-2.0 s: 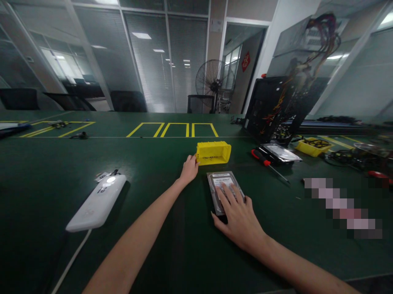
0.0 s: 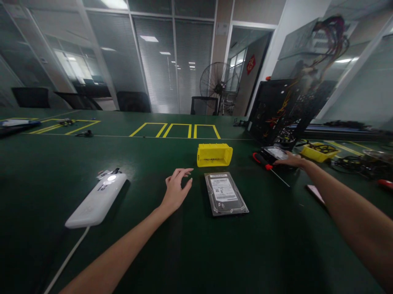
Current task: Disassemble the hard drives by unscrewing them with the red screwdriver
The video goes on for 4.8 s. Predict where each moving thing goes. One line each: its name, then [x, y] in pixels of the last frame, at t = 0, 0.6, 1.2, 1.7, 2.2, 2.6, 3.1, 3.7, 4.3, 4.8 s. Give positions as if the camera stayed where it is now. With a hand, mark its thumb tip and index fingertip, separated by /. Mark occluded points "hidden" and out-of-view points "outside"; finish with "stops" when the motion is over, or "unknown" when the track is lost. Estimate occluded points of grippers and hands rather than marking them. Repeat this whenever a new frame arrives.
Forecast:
black and silver hard drive: [277, 155] [278, 158] [288, 160] [288, 164] stops
left hand: [188, 179]/[191, 170] [189, 182]/[192, 172] [195, 186]/[196, 174] [220, 236]/[216, 185] [218, 222]/[218, 190] stops
right hand: [272, 159]/[284, 151] [275, 163]/[289, 155] [283, 165]/[298, 160] [268, 160]/[276, 143] [213, 162]/[211, 160] [210, 162]/[209, 163] [211, 162]/[209, 163] [201, 173]/[200, 173] stops

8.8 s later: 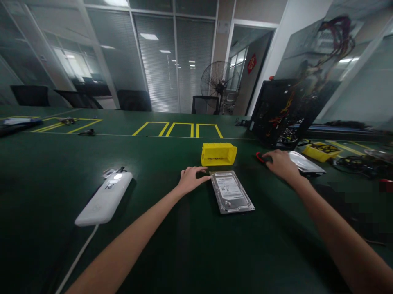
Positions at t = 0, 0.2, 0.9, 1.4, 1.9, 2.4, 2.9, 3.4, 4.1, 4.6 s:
red and black screwdriver: [263, 160] [271, 167] [240, 154] [222, 143] [219, 146] [218, 147] [215, 148] [220, 145] [223, 144] [227, 143]
left hand: [208, 176]/[205, 169] [209, 177]/[208, 173] [209, 178]/[208, 171] [209, 179]/[209, 171] [210, 178]/[209, 172] [210, 178]/[209, 171] [208, 172]/[210, 172] [204, 173]/[208, 172] [201, 171]/[201, 171] [205, 170]/[205, 169]

